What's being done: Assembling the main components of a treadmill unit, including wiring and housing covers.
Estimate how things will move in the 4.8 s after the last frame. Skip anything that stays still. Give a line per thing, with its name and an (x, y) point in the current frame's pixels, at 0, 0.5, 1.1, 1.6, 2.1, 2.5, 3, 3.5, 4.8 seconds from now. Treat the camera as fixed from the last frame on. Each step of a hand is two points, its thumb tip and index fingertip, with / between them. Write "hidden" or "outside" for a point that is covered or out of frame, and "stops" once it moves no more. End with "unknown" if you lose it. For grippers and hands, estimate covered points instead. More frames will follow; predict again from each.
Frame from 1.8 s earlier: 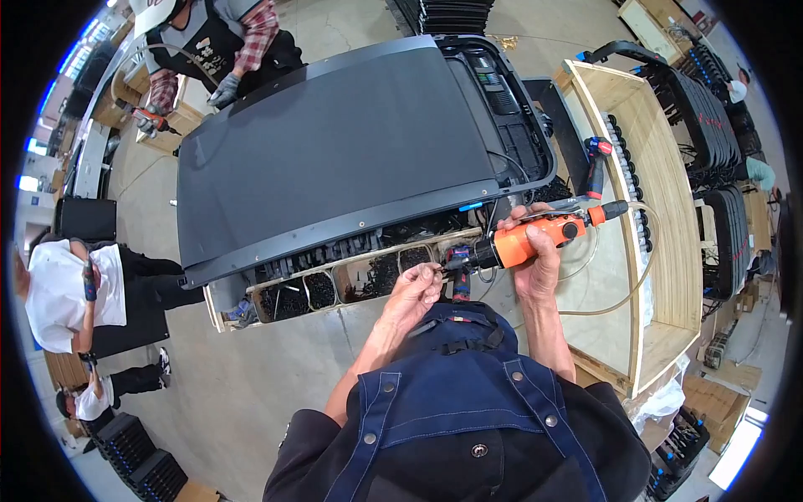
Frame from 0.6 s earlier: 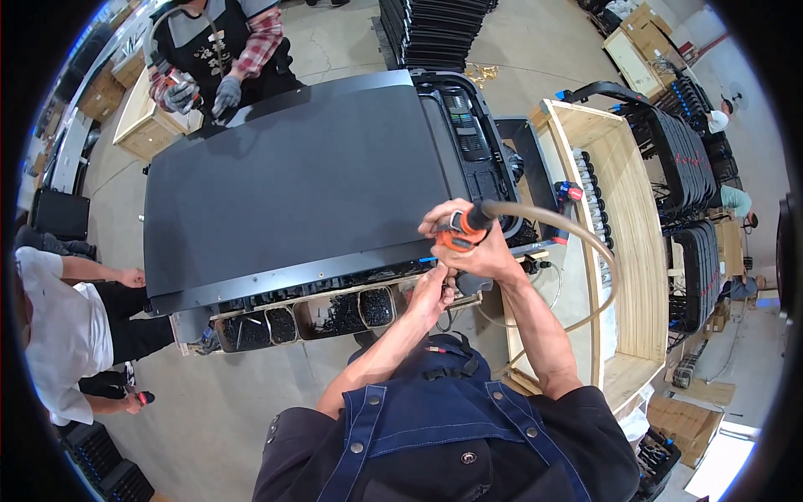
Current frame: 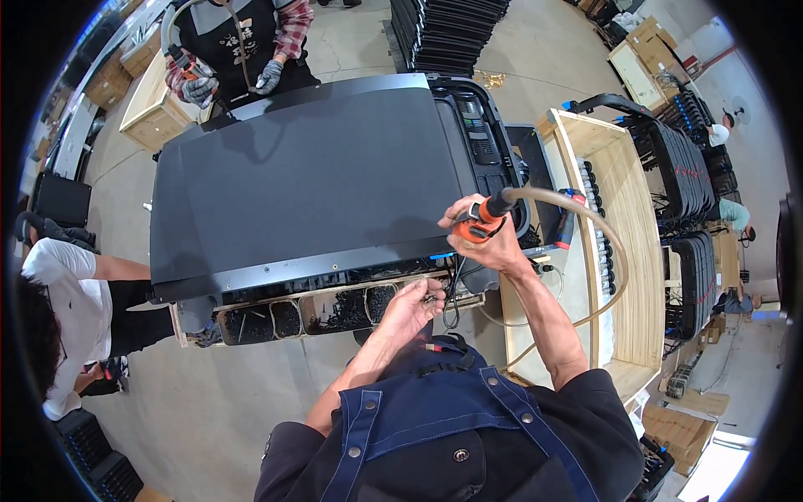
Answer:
orange pneumatic screwdriver: (478, 220) (481, 211) (489, 262) (424, 260) (324, 249) (330, 248) (349, 249) (355, 256) (192, 266)
left hand: (421, 279)/(438, 285) (398, 282)/(416, 286) (387, 290)/(401, 286) (348, 269)/(363, 269) (351, 288)/(360, 287) (329, 303)/(345, 301) (307, 306)/(322, 298) (300, 307)/(307, 300) (246, 314)/(262, 310)
right hand: (453, 241)/(454, 220) (453, 232)/(453, 209) (483, 259)/(486, 229) (396, 254)/(413, 225) (302, 269)/(292, 244) (309, 265)/(303, 246) (331, 258)/(339, 218) (347, 255)/(353, 222) (192, 287)/(180, 273)

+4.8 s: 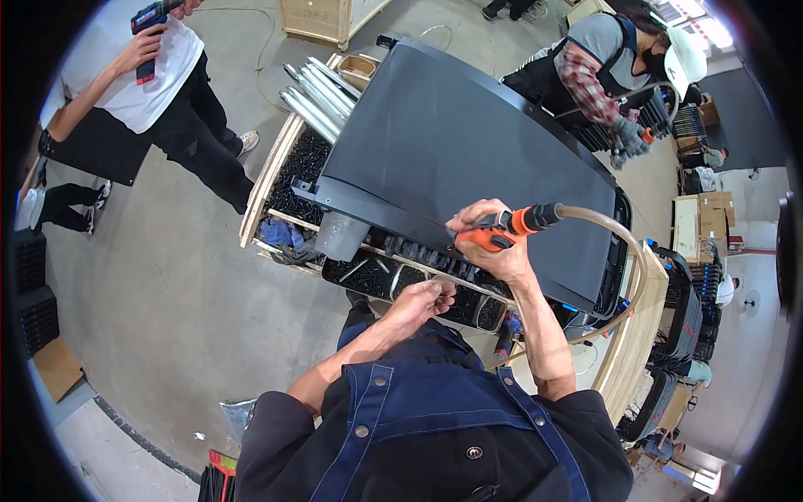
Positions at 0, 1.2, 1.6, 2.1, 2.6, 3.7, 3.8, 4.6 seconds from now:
orange pneumatic screwdriver: (496, 232) (492, 244) (411, 190) (318, 144) (303, 148) (555, 367) (562, 396) (555, 333)
left hand: (440, 283)/(452, 286) (386, 252)/(399, 250) (348, 211)/(364, 208) (332, 196)/(344, 207) (384, 235)/(401, 244) (430, 299)/(431, 301) (422, 295)/(423, 297) (417, 330)/(412, 328)
right hand: (459, 243)/(465, 222) (488, 240)/(505, 205) (399, 193)/(420, 157) (311, 160)/(312, 132) (300, 187)/(290, 161) (553, 359)/(557, 363) (567, 388)/(567, 394) (544, 328)/(548, 326)

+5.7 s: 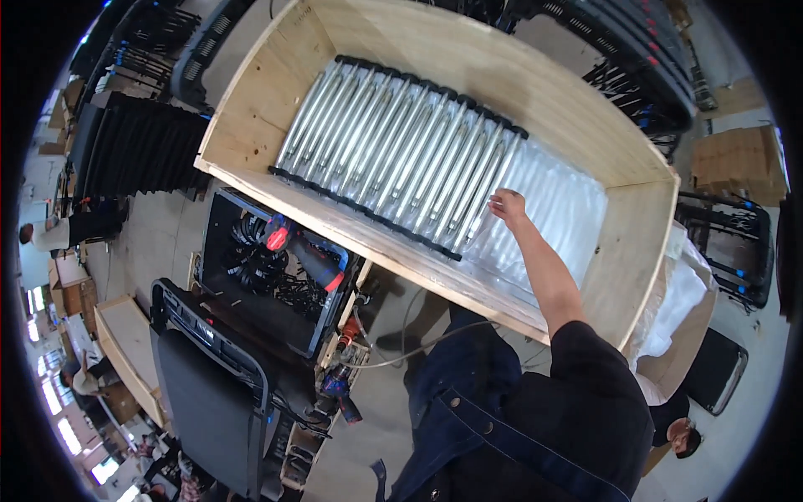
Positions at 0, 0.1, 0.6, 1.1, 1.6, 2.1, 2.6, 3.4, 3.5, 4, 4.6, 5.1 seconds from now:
steel roller with black pulley: (498, 184) (498, 184) (504, 170) (324, 324) outside (198, 437) (212, 468) (222, 497) (209, 485) (130, 366) (128, 367) (206, 453)
black rubber drive belt loop: hidden hidden hidden hidden hidden (240, 262) (213, 426) (226, 461) (208, 447) (120, 320) (130, 355) (140, 378)
left hand: (385, 448)/(385, 443) (387, 449)/(387, 445) (404, 429)/(407, 426) (332, 406)/(340, 389) outside/(210, 483) (261, 428)/(266, 412) (262, 414)/(255, 386) (254, 435)/(250, 412) (237, 422)/(232, 400) (157, 354)/(155, 352) (140, 364)/(136, 365) (266, 431)/(266, 427)
right hand: (489, 191)/(490, 193) (481, 201)/(485, 207) (491, 185)/(495, 193) (419, 317)/(424, 291) (263, 324)/(265, 311) (264, 256)/(267, 248) (231, 387)/(239, 383) (269, 434)/(236, 421) (257, 425)/(214, 404) (129, 306)/(143, 289) (129, 358)/(147, 341) (139, 364)/(150, 347)

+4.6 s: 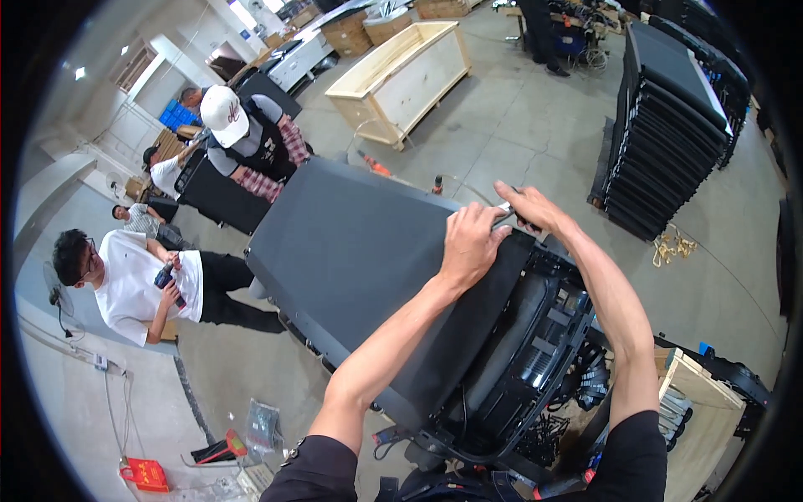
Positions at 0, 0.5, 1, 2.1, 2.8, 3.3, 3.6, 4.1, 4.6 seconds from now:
steel roller with black pulley: (504, 211) (402, 409) (416, 425) (444, 424) (450, 419) hidden hidden hidden hidden
black rubber drive belt loop: (534, 246) (481, 227) (525, 247) (554, 274) (554, 274) hidden hidden hidden hidden
long black bolt: hidden hidden hidden hidden (532, 426) (468, 474) (430, 470) (467, 434) (454, 423)
left hand: (503, 233)/(500, 221) (400, 417)/(402, 409) (415, 432)/(413, 430) (437, 433)/(427, 427) (443, 427)/(434, 423) (463, 468)/(475, 461) (422, 469)/(426, 463) (443, 422)/(458, 427) (437, 409)/(452, 416)
right hand: (499, 184)/(513, 216) (486, 200)/(499, 209) (527, 229)/(549, 248) (591, 306)/(591, 304) (528, 432)/(528, 427) (485, 475)/(489, 471) (430, 474)/(438, 468) (471, 447)/(475, 444) (458, 435)/(462, 433)

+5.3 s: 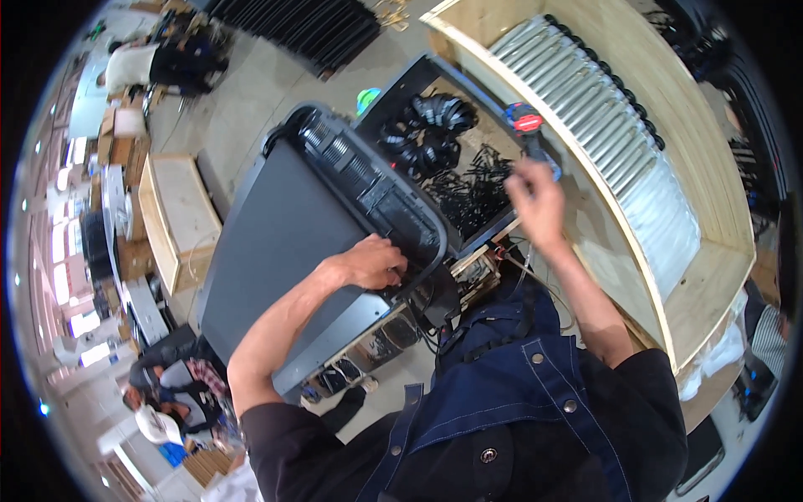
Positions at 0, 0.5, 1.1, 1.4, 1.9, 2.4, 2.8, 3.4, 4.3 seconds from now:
blue and red cordless drill with long bit: (529, 132) (572, 158) (533, 239) (529, 227) (522, 217) (509, 203) (508, 200) (548, 135) (545, 136)
left hand: (396, 282)/(397, 276) (401, 283)/(401, 276) (401, 283)/(400, 274) (400, 283)/(401, 273) (403, 281)/(408, 265) (356, 240)/(354, 227) (341, 288)/(322, 280) (340, 294)/(324, 285) (340, 296)/(324, 287)
right hand: (510, 185)/(517, 168) (554, 181)/(561, 158) (531, 268)/(524, 246) (532, 261)/(526, 247) (527, 250)/(520, 234) (517, 239)/(508, 223) (518, 232)/(510, 222) (534, 155)/(537, 138) (457, 138)/(468, 142)

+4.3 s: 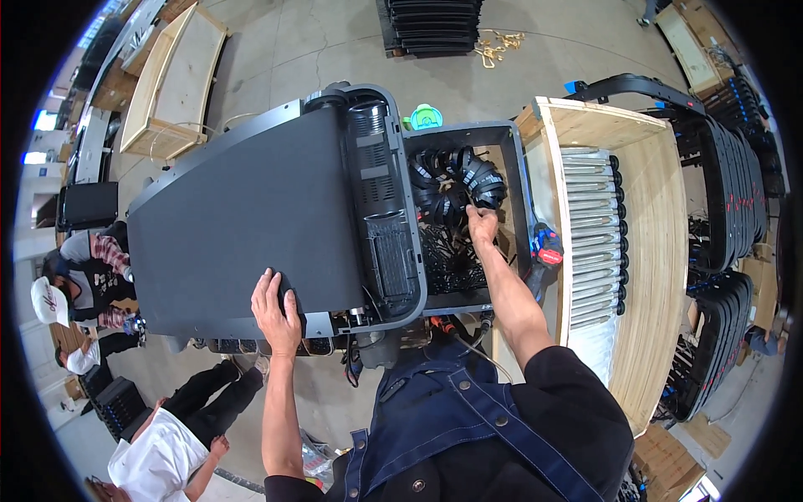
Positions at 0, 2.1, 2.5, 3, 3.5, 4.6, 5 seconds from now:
left hand: (288, 293)/(277, 275) (287, 316)/(271, 302) (210, 306)/(206, 296) (216, 305)/(211, 299) (213, 309)/(209, 303) stops
right hand: (468, 204)/(473, 211) (354, 326)/(358, 318) (320, 363)/(327, 348) (323, 276)/(330, 270) (327, 287)/(329, 282) (323, 279)/(316, 277) (313, 292)/(312, 287)

